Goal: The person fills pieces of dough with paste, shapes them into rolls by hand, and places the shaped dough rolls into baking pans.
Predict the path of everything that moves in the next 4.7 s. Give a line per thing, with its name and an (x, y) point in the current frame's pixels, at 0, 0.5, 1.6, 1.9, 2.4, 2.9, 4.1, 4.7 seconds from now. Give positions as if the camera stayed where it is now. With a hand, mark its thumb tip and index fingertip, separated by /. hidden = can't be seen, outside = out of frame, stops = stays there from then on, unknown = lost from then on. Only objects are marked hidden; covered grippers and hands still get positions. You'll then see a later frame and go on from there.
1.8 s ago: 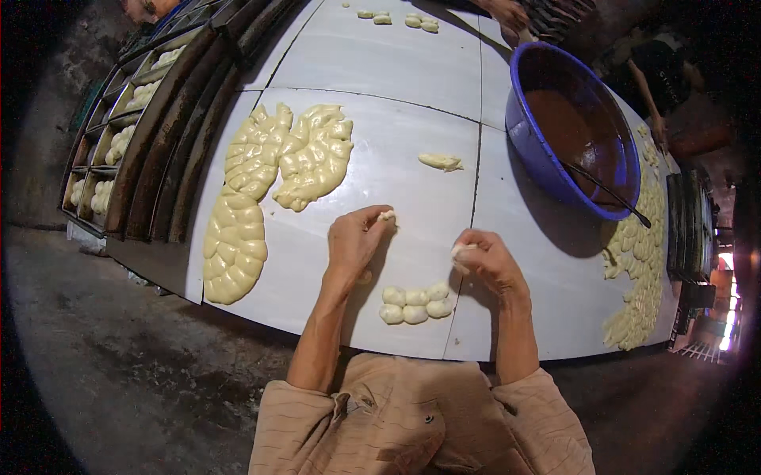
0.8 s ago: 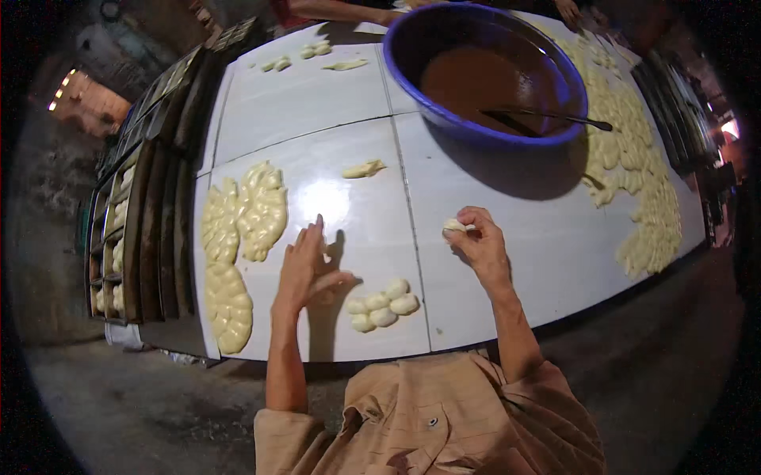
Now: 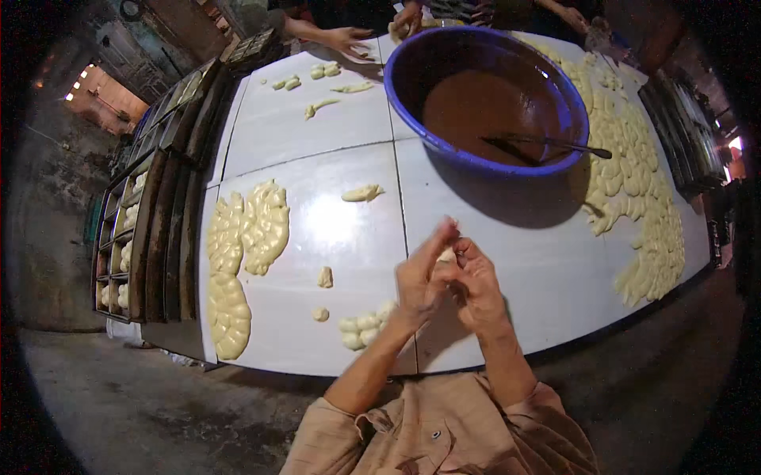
pale dough piece: (447, 254) (484, 143) (442, 200) (415, 234) (399, 251) (409, 261) (416, 314) (416, 314)
small dough scrap: (326, 277) (326, 277) (326, 277) (326, 277) (326, 277) (326, 277) (326, 277) (319, 303)
left hand: (447, 270)/(427, 217) (443, 254)/(428, 222) (419, 204)/(438, 199) (394, 227)/(406, 222) (392, 231)/(398, 228) (402, 260)/(410, 248) (408, 346)/(394, 301) (327, 310)/(322, 304)
right hand: (444, 260)/(445, 245) (485, 128)/(482, 127) (452, 177)/(447, 172) (411, 244)/(417, 213) (407, 263)/(400, 240) (411, 253)/(415, 244) (417, 299)/(417, 282) (318, 297)/(321, 290)

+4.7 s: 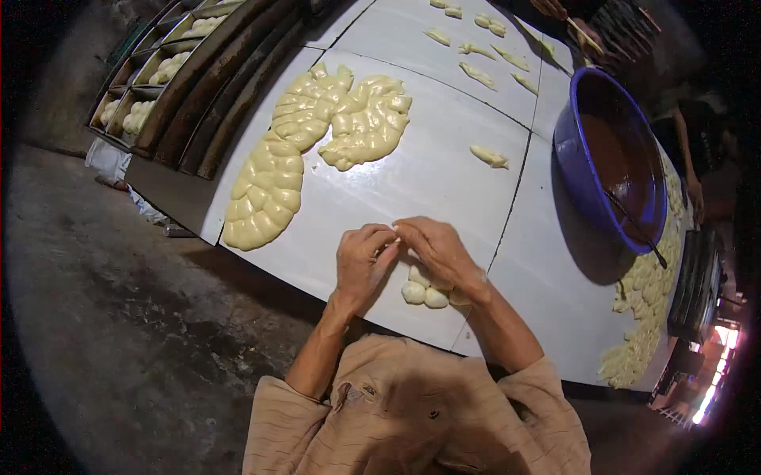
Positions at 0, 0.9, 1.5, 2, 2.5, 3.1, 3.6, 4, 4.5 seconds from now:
elongated dough piece: (489, 157) (489, 157) (483, 153) (464, 189) (467, 208) (543, 237) (593, 189) (613, 190) (554, 209)
small dough scrap: (396, 234) (444, 235) (420, 216) stops
small dough ball: (377, 252) (429, 236) hidden hidden hidden hidden hidden hidden hidden
left hand: (398, 245)/(395, 236) (439, 237)/(442, 235) (425, 251)/(412, 198) (467, 201)/(459, 165) (455, 208)/(439, 166) (567, 257)/(550, 192) (536, 242)/(530, 211) (558, 234)/(555, 219) (541, 200)/(540, 197)
right hand: (404, 228)/(401, 221) (447, 232)/(437, 222) (488, 158)/(492, 140) (479, 175)/(464, 171) (479, 205)/(475, 193) (570, 221)/(563, 210) (590, 186)/(589, 187) (616, 169)/(611, 172) (556, 220)/(568, 195)

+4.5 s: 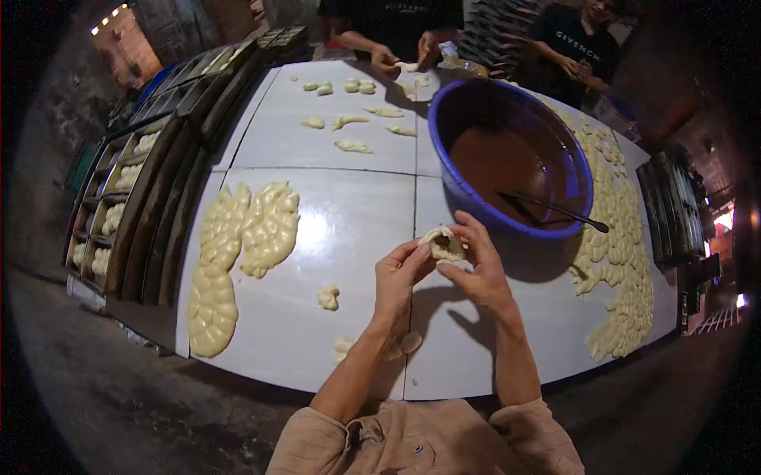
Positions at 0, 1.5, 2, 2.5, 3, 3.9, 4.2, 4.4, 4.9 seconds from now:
pale dough piece: (410, 342) (410, 342) (409, 347) (388, 349) hidden hidden hidden hidden hidden
elongated dough piece: (442, 245) (404, 315) (397, 338) hidden hidden hidden hidden hidden hidden
cluster of filled dough rolls: (369, 349) (369, 349) (389, 345) (367, 349) (366, 348) (104, 219) (103, 221) (104, 221) (109, 224)
left hand: (425, 243)/(430, 238) (400, 305)/(387, 281) (400, 362)/(390, 324) (366, 369)/(355, 322) (346, 364)/(343, 339) (98, 231)/(100, 206) (93, 233)/(98, 211) (93, 228)/(96, 216) (112, 196)/(114, 198)
right hand: (445, 256)/(449, 227) (419, 314)/(419, 301) (411, 336)/(407, 321) (389, 364)/(378, 324) (376, 358)/(371, 335) (96, 223)/(105, 215) (102, 220)/(99, 211) (101, 215)/(103, 208) (100, 212)/(124, 191)

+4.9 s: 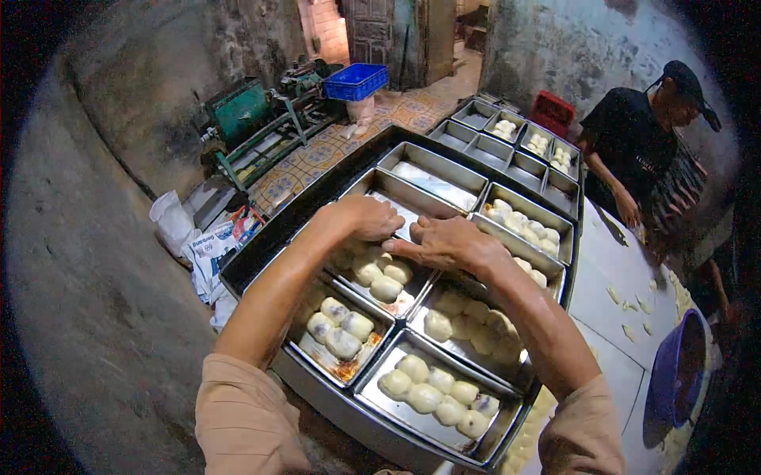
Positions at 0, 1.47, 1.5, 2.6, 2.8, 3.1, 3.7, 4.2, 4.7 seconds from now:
long dough strip: hidden hidden hidden (662, 455) outside outside (607, 418) stops
left hand: (385, 225)/(374, 223) (616, 464)/(617, 454) (619, 469)/(620, 460) (652, 459)/(657, 451) outside/(643, 474) outside (585, 423)/(602, 401) (616, 429)/(626, 410) (612, 432)/(630, 407)
right hand: (382, 252)/(416, 236) (638, 473)/(632, 473) (640, 474)/(634, 474) unknown

